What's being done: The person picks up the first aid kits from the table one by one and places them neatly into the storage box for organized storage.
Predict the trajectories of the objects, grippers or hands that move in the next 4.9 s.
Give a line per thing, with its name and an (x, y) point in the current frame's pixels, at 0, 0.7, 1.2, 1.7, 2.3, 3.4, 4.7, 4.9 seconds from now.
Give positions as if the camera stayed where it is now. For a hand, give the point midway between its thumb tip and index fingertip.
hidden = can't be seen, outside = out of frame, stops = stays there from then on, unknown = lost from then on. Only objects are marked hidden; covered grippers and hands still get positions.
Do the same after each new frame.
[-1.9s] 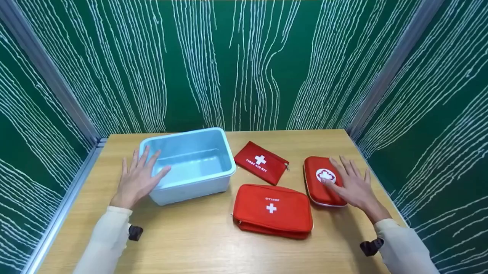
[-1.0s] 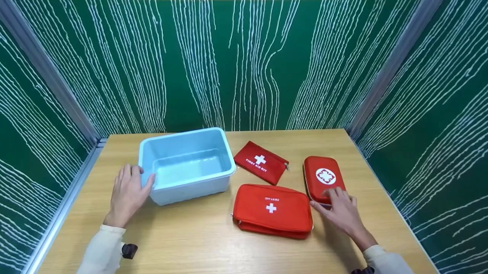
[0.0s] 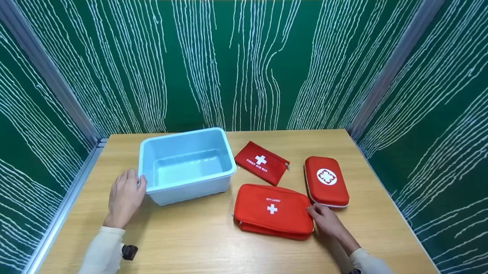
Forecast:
large red soft first aid bag: (273, 211) (273, 210) (273, 208) (274, 203) (285, 186) (265, 143) (214, 151) (212, 153)
right hand: (318, 210) (318, 207) (318, 205) (320, 198) (332, 179) (316, 137) (252, 132) (246, 134)

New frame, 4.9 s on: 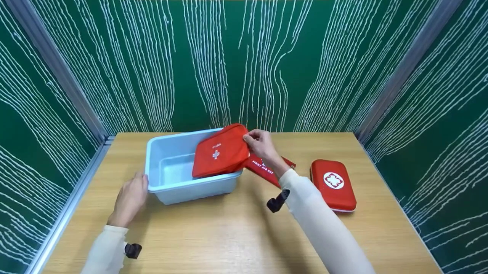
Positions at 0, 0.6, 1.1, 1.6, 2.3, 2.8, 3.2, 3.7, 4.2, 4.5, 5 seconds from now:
large red soft first aid bag: (219, 154) (209, 163) (196, 173) stops
right hand: (253, 136) (243, 146) (237, 152) (250, 151) (300, 157) (340, 170) (356, 187) (358, 199) (359, 197) (361, 196) (369, 195)

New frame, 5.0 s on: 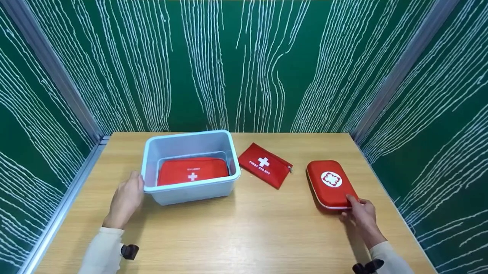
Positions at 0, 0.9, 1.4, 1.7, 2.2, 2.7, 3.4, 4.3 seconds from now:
red hard-shell first aid case with round logo: (332, 183) (331, 178) (318, 163) (301, 152) (269, 144) (241, 147) (222, 156) (213, 160)
right hand: (364, 196) (366, 188) (354, 172) (337, 160) (307, 146) (282, 140) (262, 140) (242, 141)

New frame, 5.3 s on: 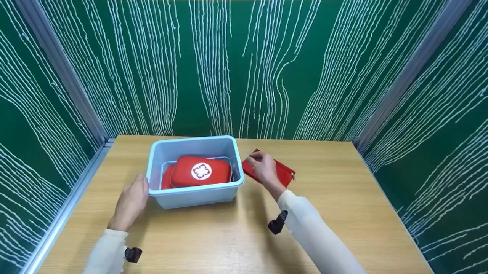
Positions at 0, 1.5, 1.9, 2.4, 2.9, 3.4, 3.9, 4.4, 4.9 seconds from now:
flat red first aid kit zipper pouch: (278, 170) (278, 170) (268, 168) (270, 167) (276, 163) (280, 154) (269, 142) (268, 137) (242, 154)
right hand: (258, 155) (288, 190) (290, 190) (295, 182) (307, 170) (311, 160) (302, 149) (303, 142) (277, 154)

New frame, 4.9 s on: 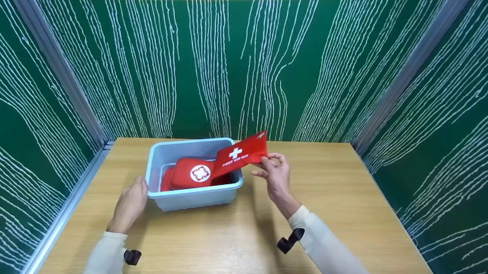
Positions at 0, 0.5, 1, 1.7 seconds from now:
flat red first aid kit zipper pouch: (239, 155) (224, 163) (211, 169) (203, 174)
right hand: (276, 155) (259, 162) (250, 168) (250, 173)

